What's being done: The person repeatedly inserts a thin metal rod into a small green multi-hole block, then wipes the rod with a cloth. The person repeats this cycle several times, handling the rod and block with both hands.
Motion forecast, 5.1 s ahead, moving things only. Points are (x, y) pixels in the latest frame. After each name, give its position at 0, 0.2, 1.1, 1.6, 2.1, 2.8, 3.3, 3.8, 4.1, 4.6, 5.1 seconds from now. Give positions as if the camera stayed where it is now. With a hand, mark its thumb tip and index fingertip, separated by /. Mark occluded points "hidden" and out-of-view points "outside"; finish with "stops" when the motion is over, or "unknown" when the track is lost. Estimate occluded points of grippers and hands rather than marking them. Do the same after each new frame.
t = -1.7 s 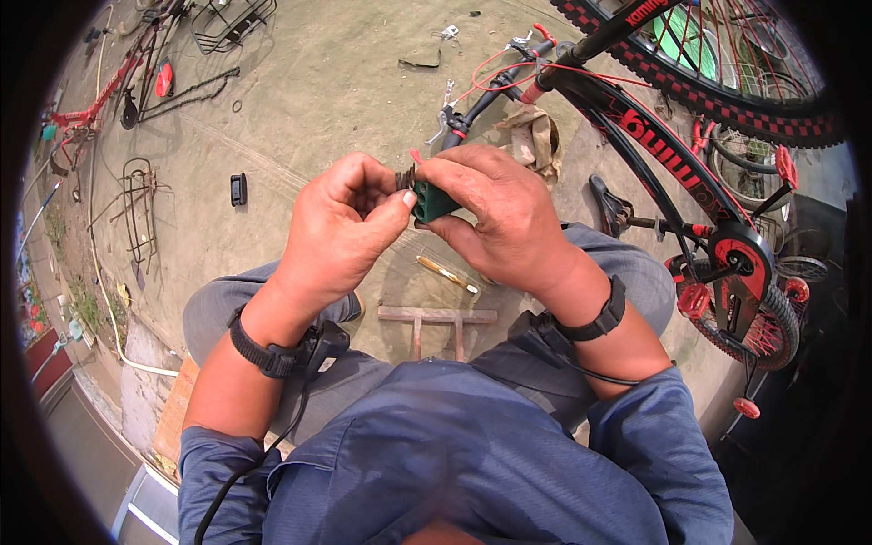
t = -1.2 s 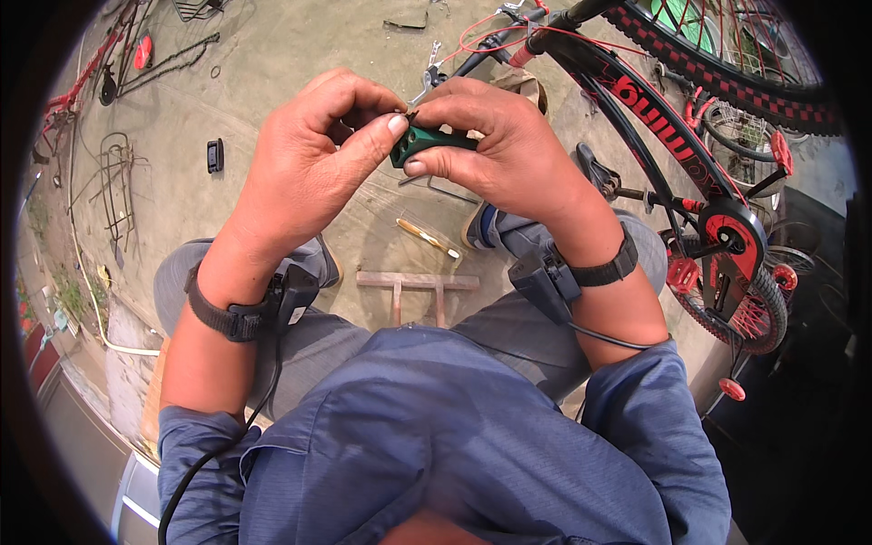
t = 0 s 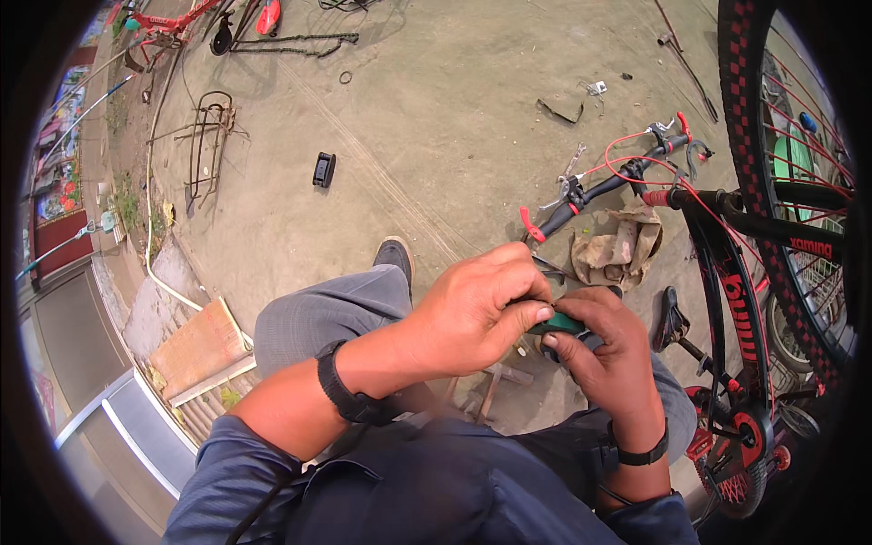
green hex key holder block with keys: (559, 323) (544, 293) hidden hidden hidden hidden (70, 94) (125, 128) (138, 125) (143, 115) (146, 111)
thin dark metal rod (L-shaped hex key): hidden hidden hidden hidden hidden hidden (228, 13) (228, 13) (228, 13) (225, 28) (224, 35)
left hand: (539, 309)/(536, 304) (524, 274)/(518, 269) (170, 394)/(185, 400) (172, 446)/(183, 450) (101, 367)/(108, 369) (43, 201)/(47, 204) (76, 109)/(79, 111) (185, 45)/(192, 37) (223, 30)/(231, 20) (221, 40)/(228, 35) (224, 38)/(227, 35)
right hand: (550, 342)/(558, 308) (534, 325)/(547, 280) unknown

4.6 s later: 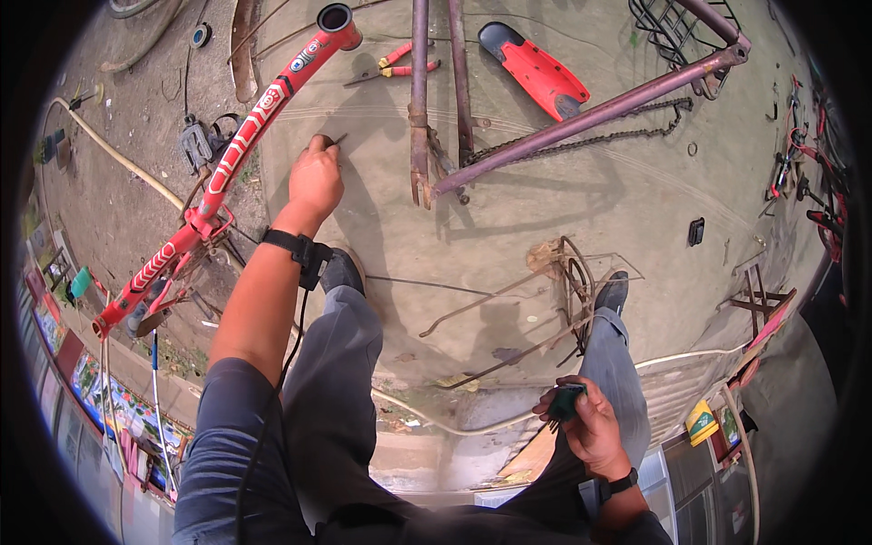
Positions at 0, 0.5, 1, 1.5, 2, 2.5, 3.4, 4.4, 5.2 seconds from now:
green hex key holder block with keys: (564, 402) (584, 395) (587, 433) (707, 459) (758, 473) (802, 405) (839, 295) (786, 181) (846, 250)
thin dark metal rod (L-shaped hex key): (331, 144) (334, 156) (439, 331) (711, 470) hidden hidden hidden (843, 243) (846, 252)
dirty beige cloth: (788, 171) (788, 171) (788, 171) (788, 171) (788, 171) (788, 171) (788, 171) (779, 168) (840, 243)
left hand: (335, 168)/(335, 150) (328, 160)/(325, 153) (428, 335)/(427, 323) (706, 459)/(715, 447) unknown
right hand: (583, 396)/(560, 382) (597, 390)/(575, 378) (587, 436)/(573, 425) (714, 456)/(712, 447) (771, 462)/(774, 447) unknown

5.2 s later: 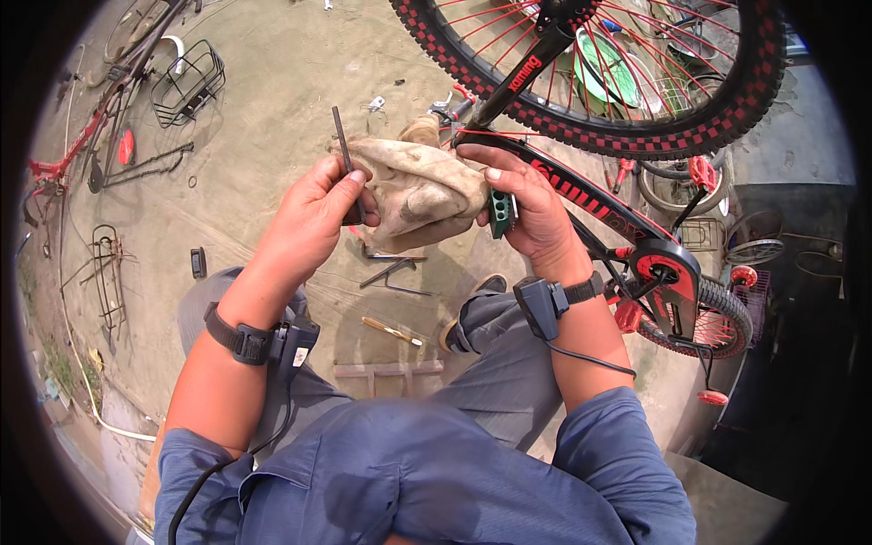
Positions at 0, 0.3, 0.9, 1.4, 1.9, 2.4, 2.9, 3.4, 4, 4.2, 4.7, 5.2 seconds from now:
green hex key holder block with keys: (500, 211) (462, 271) (486, 267) (473, 256) (521, 222) (539, 224) (502, 244) (482, 236) (456, 259) (462, 259) (501, 245) (525, 217)
thin dark metal rod (L-shaped hex key): (347, 161) (382, 163) (410, 160) (382, 153) (345, 142) (419, 213) (442, 200) (428, 180) (438, 199) (446, 202) (473, 232) (457, 210)
dirty beige cloth: (416, 191) (409, 232) (435, 217) (416, 224) (433, 196) (471, 216) (468, 217) (452, 210) (431, 254) (439, 236) (466, 211) (490, 200)
left hand: (361, 173)/(372, 180) (394, 183)/(407, 182) (433, 198)/(438, 172) (400, 185)/(411, 166) (369, 165)/(377, 151) (414, 225)/(409, 237) (447, 228)/(444, 220) (438, 211)/(441, 200) (447, 223)/(453, 212) (454, 235)/(460, 223) (460, 249)/(472, 256) (449, 227)/(451, 230)
right hand: (492, 169)/(460, 153) (452, 236)/(426, 192) (472, 234)/(472, 199) (464, 226)/(460, 216) (526, 183)/(517, 178) (554, 183)/(542, 168) (503, 200)/(493, 188) (481, 200)/(474, 197) (453, 210)/(426, 218) (459, 208)/(427, 209) (507, 204)/(459, 185) (526, 174)/(518, 161)

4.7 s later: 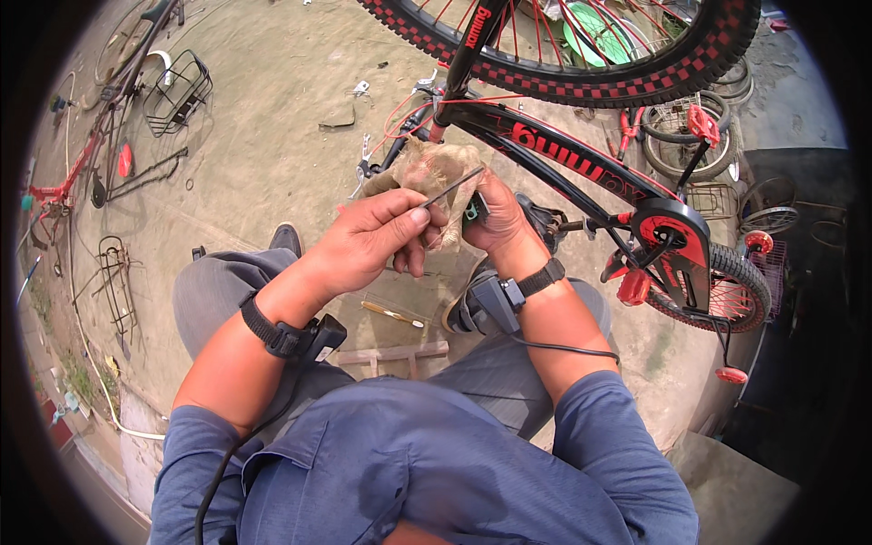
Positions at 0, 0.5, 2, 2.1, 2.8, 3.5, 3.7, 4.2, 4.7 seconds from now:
green hex key holder block with keys: (474, 210) (497, 177) (449, 206) (455, 201) (445, 223) (477, 202) (451, 217) (453, 206) (460, 200)
thin dark metal rod (L-shaped hex key): (439, 196) (422, 176) hidden hidden (415, 178) (413, 170) (419, 169) (432, 167) (433, 174)
dirty beige cloth: (433, 177) (458, 163) (434, 159) (439, 158) (430, 164) (445, 167) (431, 160) (425, 155) (442, 164)
left hand: (423, 215)/(441, 223) (413, 194)/(419, 198) (416, 202)/(420, 182) (417, 203)/(421, 183) (411, 189)/(427, 193) (391, 176)/(409, 193) (398, 180)/(422, 198) (409, 192)/(419, 189) (412, 207)/(418, 199)
right hand: (473, 164)/(426, 152) (494, 131)/(483, 119) (447, 153)/(430, 142) (453, 149)/(435, 137) (439, 164)/(421, 164) (471, 143)/(458, 142) (442, 156)/(425, 158) (456, 147)/(439, 148) (458, 143)/(440, 150)

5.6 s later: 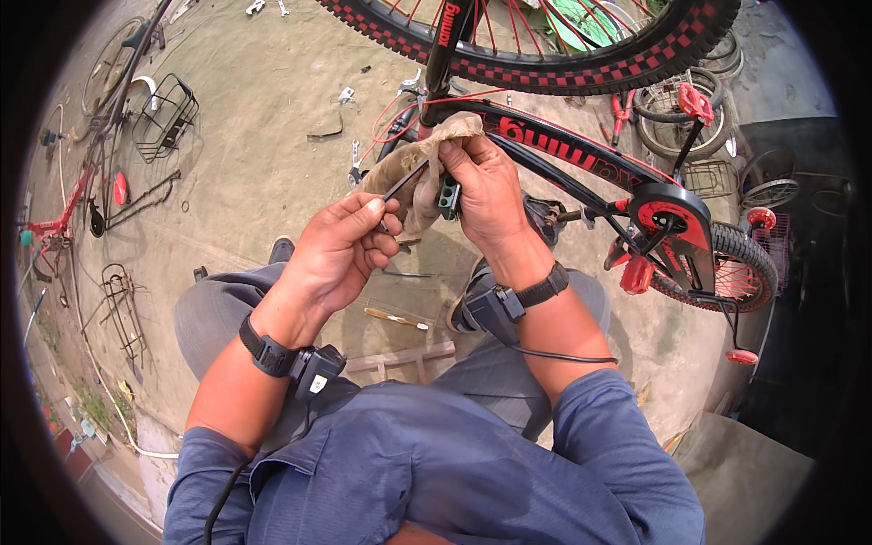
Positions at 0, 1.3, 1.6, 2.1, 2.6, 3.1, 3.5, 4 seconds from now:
green hex key holder block with keys: (448, 198) (425, 221) (429, 220) (436, 216) (405, 240) (402, 246) (417, 245) (432, 242)
thin dark metal rod (L-shaped hex key): (406, 180) (390, 199) (396, 194) (403, 194) (430, 151) (434, 150) (436, 150) (427, 175)
dirty beige cloth: (420, 170) (408, 175) (402, 184) (410, 179) (394, 181) (394, 190) (402, 186) (411, 194)
left hand: (371, 199)/(387, 203) (375, 200)/(383, 200) (367, 196)/(378, 203) (372, 202)/(379, 206) (355, 179)/(369, 190) (376, 206)/(378, 205) (380, 216)/(374, 194) (374, 215)/(371, 196)
right hand: (437, 143)/(428, 144) (423, 159)/(407, 170) (423, 158)/(406, 168) (426, 156)/(412, 159) (393, 183)/(380, 189) (389, 187)/(376, 199) (396, 194)/(383, 198) (411, 198)/(396, 197)

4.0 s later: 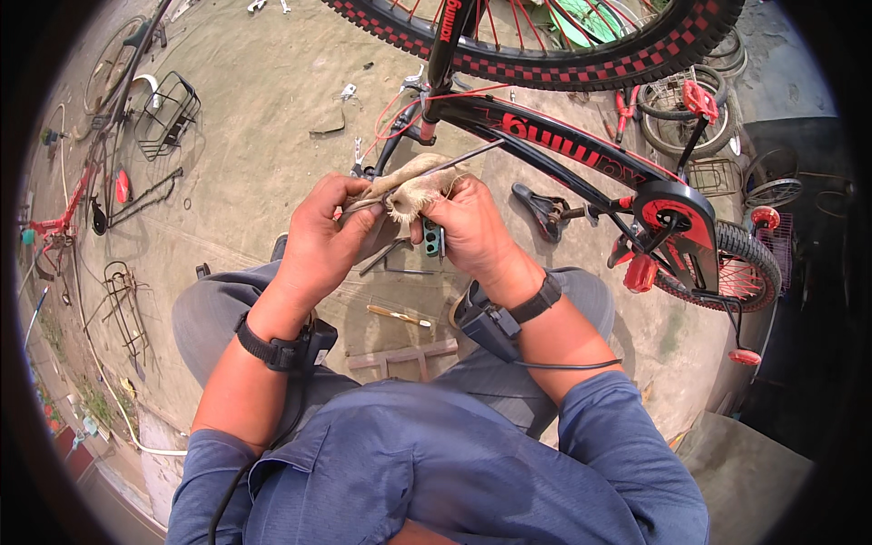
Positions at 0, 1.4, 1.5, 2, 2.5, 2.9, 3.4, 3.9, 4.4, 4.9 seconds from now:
green hex key holder block with keys: (433, 238) (420, 252) (414, 271) (435, 261) hidden hidden hidden hidden hidden (437, 267)
thin dark metal rod (L-shaped hex key): (429, 172) hidden hidden (380, 207) (380, 211) (395, 189) (381, 223) (372, 215) (382, 218) (383, 201)
dirty beige cloth: (413, 191) (367, 198) (369, 194) (352, 199) (362, 220) (331, 188) (362, 207) (339, 222) (354, 200) (328, 206)
left hand: (376, 212)/(372, 193) (365, 182)/(373, 166) (368, 180)/(374, 172) (341, 166)/(356, 168) (348, 188)/(359, 178) (318, 166)/(324, 175) (358, 197)/(349, 191) (315, 163)/(335, 158) (335, 183)/(354, 175) (290, 154)/(316, 152)
right hand: (413, 195)/(397, 193) (392, 201)/(377, 190) (387, 210)/(376, 196) (398, 217)/(384, 210) (399, 217)/(388, 214) (417, 206)/(414, 193) (402, 234)/(394, 221) (409, 229)/(394, 215) (402, 226)/(388, 211) (409, 214)/(397, 200)

